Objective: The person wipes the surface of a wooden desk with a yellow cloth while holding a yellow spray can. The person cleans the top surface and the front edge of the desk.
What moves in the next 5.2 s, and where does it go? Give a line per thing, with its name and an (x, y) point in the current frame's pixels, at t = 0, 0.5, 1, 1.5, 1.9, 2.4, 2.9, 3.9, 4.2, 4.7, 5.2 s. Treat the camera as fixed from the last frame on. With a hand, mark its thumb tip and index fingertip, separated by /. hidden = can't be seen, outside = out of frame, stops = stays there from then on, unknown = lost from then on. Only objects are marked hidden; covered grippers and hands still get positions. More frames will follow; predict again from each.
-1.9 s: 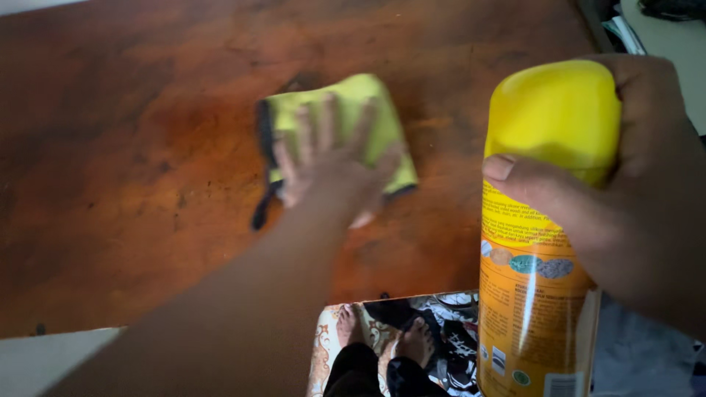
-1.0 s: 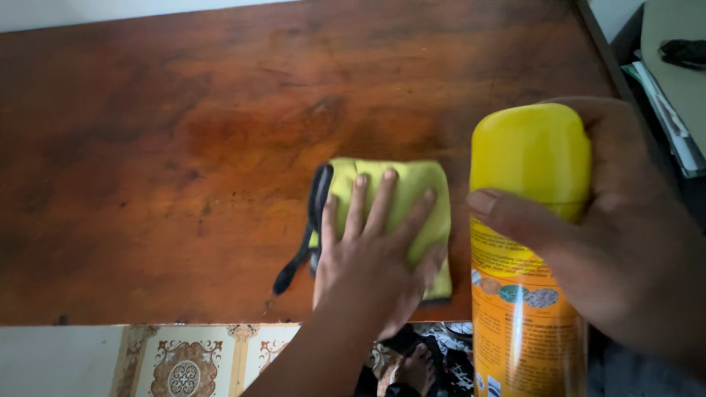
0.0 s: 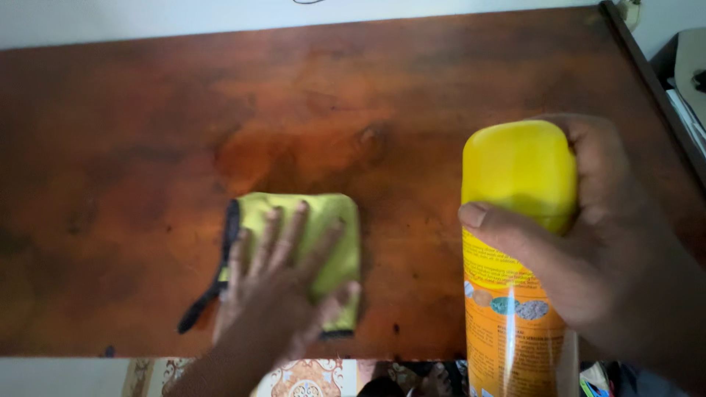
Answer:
yellow cloth with black trim: (292, 262) (376, 256) (294, 179) (305, 264) (340, 136) (313, 200) (408, 186) (369, 252) (316, 191) (383, 248) (411, 181)
yellow and orange spray can: (520, 262) (517, 251) (522, 267) (532, 239) (532, 232) (548, 198) (542, 200) (511, 203) (519, 202) (528, 188) (540, 187)
left hand: (361, 281)/(340, 209) (436, 291)/(432, 220) (358, 188)/(328, 137) (380, 280)/(358, 201) (413, 155)/(382, 98) (389, 221)/(367, 149) (465, 214)/(454, 151) (422, 266)/(400, 210) (371, 190)/(336, 155) (434, 253)/(409, 201) (463, 184)/(433, 144)
right hand: (479, 219)/(509, 152) (480, 218)/(514, 143) (477, 225)/(512, 149) (486, 193)/(522, 121) (476, 192)/(513, 111) (523, 166)/(557, 109) (501, 164)/(535, 100) (484, 193)/(491, 146) (485, 189)/(492, 138) (496, 176)/(503, 127) (506, 173)/(508, 126)

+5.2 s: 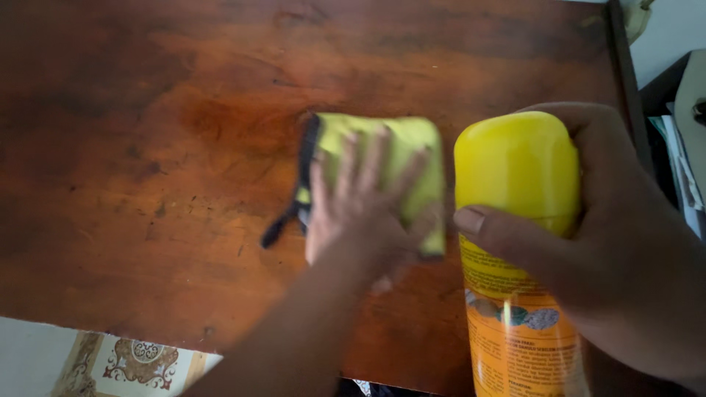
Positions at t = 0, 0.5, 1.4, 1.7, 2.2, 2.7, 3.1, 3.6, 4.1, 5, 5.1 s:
yellow cloth with black trim: (372, 185) (252, 201) (302, 170) (367, 250) (266, 198) (259, 225) (268, 217) (275, 213) (302, 181) (358, 242) (314, 277)
yellow and orange spray can: (521, 257) (505, 249) (514, 254) (511, 263) (453, 265) (417, 294) (416, 294) (421, 281) (506, 264) (521, 275) (526, 272)
left hand: (436, 208)/(420, 141) (329, 209)/(302, 147) (366, 180)/(344, 125) (418, 278)/(418, 216) (221, 162)/(272, 168) (194, 174)/(254, 141) (206, 163)/(271, 134) (214, 158)/(283, 129) (343, 170)/(327, 136) (411, 266)/(403, 197) (373, 294)/(360, 224)
right hand: (475, 219)/(510, 145) (458, 211)/(495, 141) (470, 211)/(507, 139) (462, 220)/(495, 146) (406, 238)/(428, 136) (359, 284)/(365, 178) (359, 286)/(366, 182) (371, 267)/(380, 168) (467, 215)/(506, 140) (482, 230)/(524, 153) (486, 224)/(528, 150)

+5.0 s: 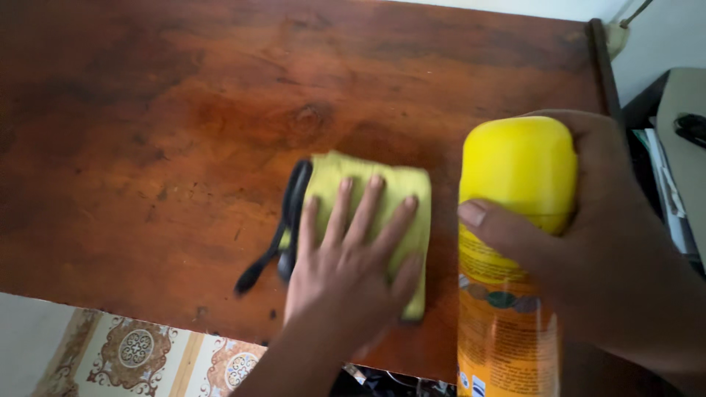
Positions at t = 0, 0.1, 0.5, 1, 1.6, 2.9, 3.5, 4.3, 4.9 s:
yellow cloth with black trim: (356, 234) (312, 266) (272, 170) (261, 226) (403, 265) (286, 164) (215, 174) (293, 198) (472, 284)
yellow and orange spray can: (513, 259) (517, 256) (524, 266) (543, 262) (564, 261) (509, 256) (553, 265) (665, 313) (689, 315)
left hand: (407, 258)/(400, 191) (370, 284)/(359, 215) (330, 176)/(311, 126) (327, 242)/(314, 175) (463, 295)/(461, 226) (338, 182)/(334, 132) (282, 183)/(270, 128) (359, 215)/(342, 154) (549, 328)/(551, 253)
right hand: (475, 215)/(515, 144) (479, 210)/(519, 141) (489, 218)/(534, 149) (508, 211)/(549, 146) (529, 200)/(578, 140) (475, 198)/(540, 139) (512, 211)/(584, 148) (622, 247)/(690, 184) (643, 251)/outside

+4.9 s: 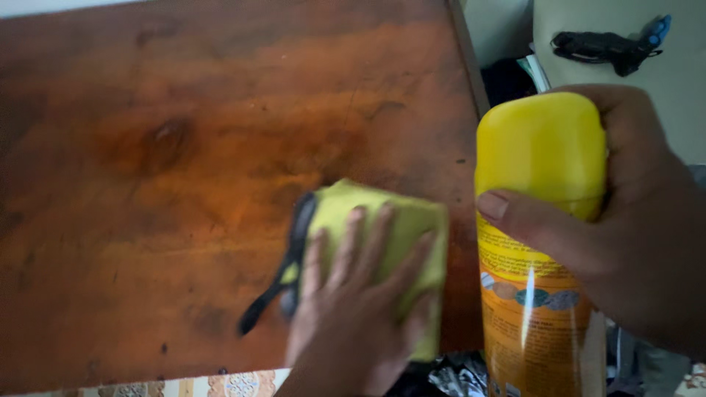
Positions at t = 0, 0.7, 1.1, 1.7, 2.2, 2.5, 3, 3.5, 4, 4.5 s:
yellow cloth with black trim: (367, 265) (420, 263) (273, 211) (300, 237) (417, 166) (418, 266) (416, 208) (226, 231) (308, 293) (239, 258)
yellow and orange spray can: (542, 247) (553, 234) (536, 242) (560, 261) (577, 243) (611, 264) (587, 270) (558, 292) (511, 287) (441, 333)
left hand: (441, 287)/(431, 216) (477, 299)/(475, 228) (347, 217)/(323, 155) (373, 255)/(360, 187) (474, 173)/(456, 120) (472, 282)/(466, 212) (466, 230)/(456, 164) (287, 228)/(261, 172) (374, 316)/(362, 249) (294, 270)/(277, 207)
right hand: (496, 198)/(544, 121) (512, 181)/(554, 99) (489, 191)/(528, 108) (519, 212)/(571, 142) (533, 178)/(595, 102) (549, 194)/(612, 126) (533, 205)/(591, 137) (507, 248)/(545, 167) (461, 252)/(494, 169) (390, 301)/(421, 209)

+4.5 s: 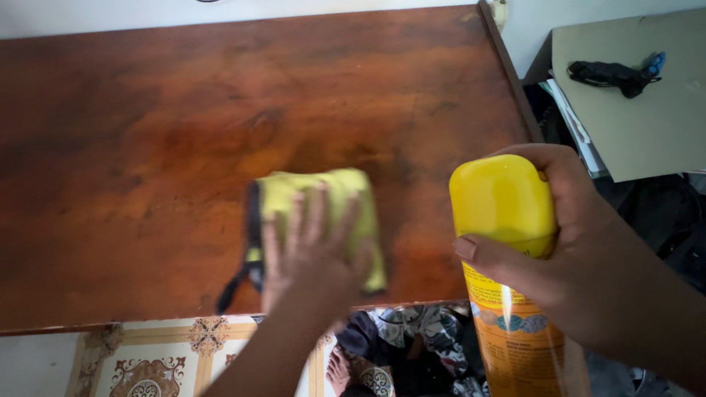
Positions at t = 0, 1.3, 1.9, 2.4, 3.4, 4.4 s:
yellow cloth with black trim: (316, 232) (170, 240) (222, 271) (280, 228) (207, 279) (154, 250)
yellow and orange spray can: (514, 278) (433, 306) (414, 289) (382, 294) (369, 295) (369, 283)
left hand: (365, 243)/(349, 190) (236, 235)/(223, 187) (286, 276)/(273, 218) (325, 236)/(321, 183) (265, 282)/(259, 227) (220, 243)/(207, 193)
right hand: (470, 252)/(490, 180) (389, 287)/(422, 211) (375, 275)/(405, 206) (349, 276)/(369, 202) (334, 272)/(355, 198) (339, 275)/(349, 199)

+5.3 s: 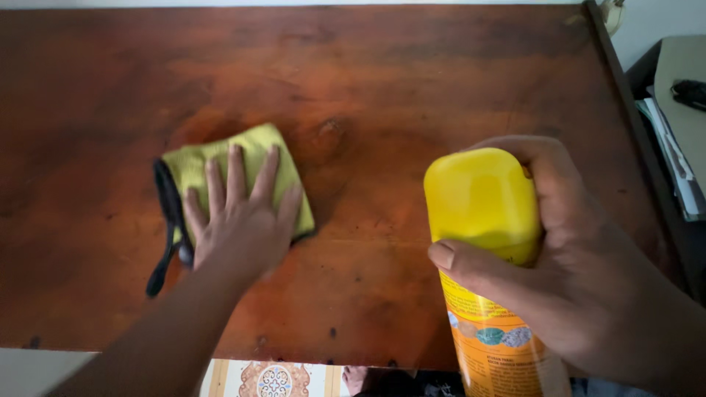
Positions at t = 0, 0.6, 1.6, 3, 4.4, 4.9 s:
yellow cloth with black trim: (236, 193) (294, 242) (240, 246) (261, 243) (238, 107) (200, 181)
yellow and orange spray can: (494, 273) (487, 240) (472, 247) (385, 222) (359, 187) (353, 188)
left hand: (301, 189)/(275, 143) (360, 248)/(344, 188) (310, 242)/(283, 185) (311, 267)/(313, 206) (284, 108)/(276, 71) (259, 189)/(250, 135)
right hand: (450, 263)/(461, 178) (442, 234)/(460, 156) (429, 239)/(445, 168) (346, 220)/(382, 151) (329, 177)/(364, 115) (323, 175)/(360, 116)

